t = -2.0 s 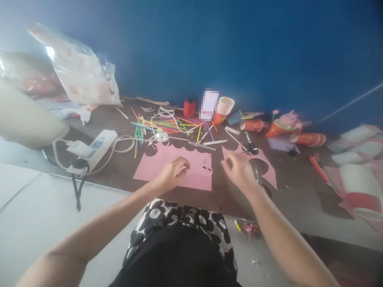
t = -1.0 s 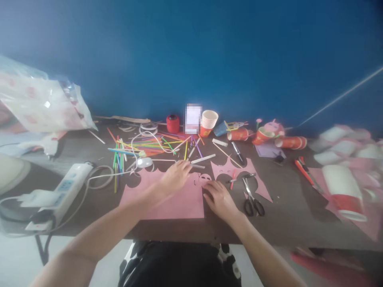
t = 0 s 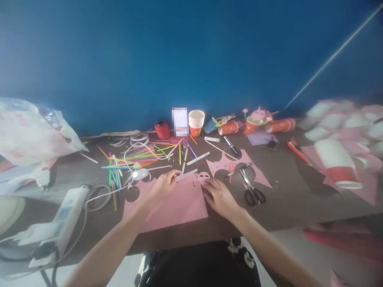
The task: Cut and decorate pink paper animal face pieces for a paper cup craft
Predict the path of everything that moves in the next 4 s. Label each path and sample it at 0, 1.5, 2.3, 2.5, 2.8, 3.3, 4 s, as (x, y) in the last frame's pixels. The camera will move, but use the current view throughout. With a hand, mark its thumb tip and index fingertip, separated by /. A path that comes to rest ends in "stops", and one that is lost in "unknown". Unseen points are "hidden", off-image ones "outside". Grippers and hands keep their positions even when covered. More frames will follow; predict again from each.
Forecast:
translucent white strip: (187, 175) (186, 178) (188, 187) (191, 188) (189, 187) stops
left hand: (176, 178)/(181, 173) (178, 179)/(176, 174) (189, 186)/(188, 184) (192, 187)/(194, 189) (188, 181)/(193, 181) (186, 177)/(193, 181) (191, 179)/(193, 181)
right hand: (207, 193)/(202, 187) (212, 192)/(207, 187) (194, 198)/(193, 205) (193, 197)/(193, 204) (193, 198)/(189, 205) (191, 198)/(187, 207) (191, 200)/(194, 212)

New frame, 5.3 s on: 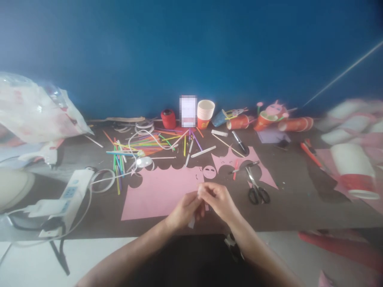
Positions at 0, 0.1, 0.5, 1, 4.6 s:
translucent white strip: (196, 207) (195, 210) (197, 197) (179, 184) (184, 179)
left hand: (203, 195)/(206, 206) (203, 195)/(206, 207) (198, 197)/(203, 204) (180, 196)/(181, 203) (181, 189)/(181, 180)
right hand: (199, 192)/(198, 194) (198, 190)/(196, 195) (199, 183)/(197, 190) (185, 202)/(183, 195) (271, 195)/(269, 192)

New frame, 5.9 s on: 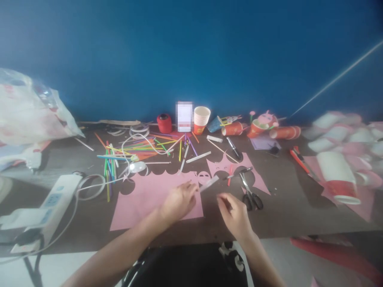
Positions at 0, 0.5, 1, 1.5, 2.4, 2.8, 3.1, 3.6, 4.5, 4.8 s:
translucent white strip: (208, 184) (192, 168) stops
left hand: (191, 194)/(196, 192) (183, 177)/(184, 178) (180, 173)/(182, 173) (183, 175)/(185, 175) (208, 211)/(211, 208) (207, 212)/(211, 210) (204, 214)/(210, 212) (205, 214)/(210, 212) (210, 222)/(215, 217) (220, 215)/(223, 209)
right hand: (220, 200)/(216, 199) (223, 200)/(220, 199) (247, 193)/(244, 192) (267, 192)/(264, 189) (281, 198)/(278, 197) (251, 199)/(256, 190) (253, 192)/(256, 186) (249, 155)/(248, 151) (248, 158)/(245, 157) (252, 163)/(249, 158)

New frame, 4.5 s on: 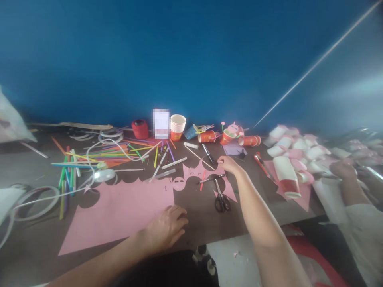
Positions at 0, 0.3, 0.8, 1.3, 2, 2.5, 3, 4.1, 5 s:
black-handled scissors: (220, 197) (220, 197) (220, 197) (224, 210) (222, 204) (209, 181) (209, 175) stops
pink paper scrap with round cutouts: (214, 170) (214, 173) (218, 171) (223, 179) (220, 167) hidden hidden (215, 161) (214, 160)
left hand: (182, 231)/(187, 225) (192, 221)/(195, 216) (213, 171)/(215, 167) (230, 171)/(228, 166) (223, 161)/(220, 158) unknown
right hand: (221, 164)/(218, 163) (224, 169)/(222, 165) (223, 205)/(226, 204) (230, 220)/(230, 223) (221, 211)/(219, 212) (213, 182)/(206, 189) (211, 172)/(207, 180) stops

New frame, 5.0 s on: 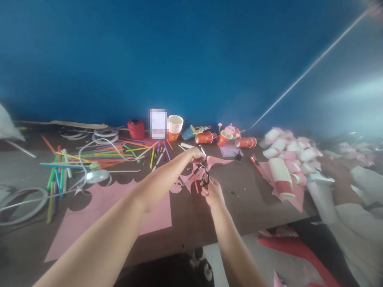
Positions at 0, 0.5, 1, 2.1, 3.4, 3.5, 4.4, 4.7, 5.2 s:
black-handled scissors: (205, 175) (205, 175) (212, 190) (218, 198) stops
small pink paper piece: hidden (199, 162) (186, 167) (166, 186) (170, 191) stops
left hand: (208, 154)/(206, 155) (206, 153)/(205, 154) (188, 166)/(187, 169) (168, 186)/(168, 189) (170, 189)/(170, 192) (170, 188)/(170, 192) (171, 188)/(174, 191) (171, 190)/(172, 193) (171, 191)/(170, 194)
right hand: (205, 173)/(207, 182) (205, 175)/(206, 182) (211, 197)/(214, 197) (168, 187)/(169, 181) (177, 191)/(168, 189) (177, 192)/(168, 189) (172, 192)/(174, 194) (173, 193)/(173, 197) (171, 194)/(174, 198)

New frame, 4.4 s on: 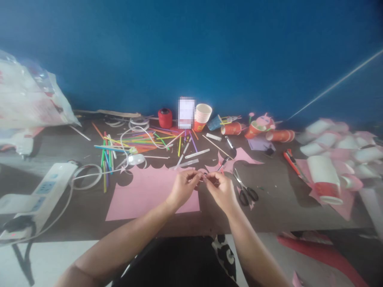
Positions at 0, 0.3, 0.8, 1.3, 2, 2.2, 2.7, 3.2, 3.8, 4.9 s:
black-handled scissors: (244, 190) (244, 190) (244, 190) (244, 190) (244, 190) (244, 190) (244, 190) (244, 190) (243, 191) (221, 195)
small pink paper piece: (202, 176) (204, 177) (203, 177) (203, 178) (203, 178) (203, 180) (206, 180) (206, 180) (197, 166) (205, 168)
left hand: (203, 175)/(205, 178) (203, 177)/(203, 179) (203, 177)/(201, 180) (202, 173)/(201, 179) (205, 177)/(202, 182) (206, 178)/(203, 183) (208, 181)/(205, 184) (208, 181)/(205, 186) (197, 165)/(196, 168) (205, 168)/(204, 169)
right hand: (205, 178)/(205, 181) (205, 179)/(204, 183) (203, 180)/(205, 184) (208, 180)/(204, 181) (205, 180)/(206, 185) (205, 181)/(207, 187) (207, 184)/(207, 188) (206, 183)/(207, 190) (247, 198)/(251, 196) (217, 199)/(215, 199)

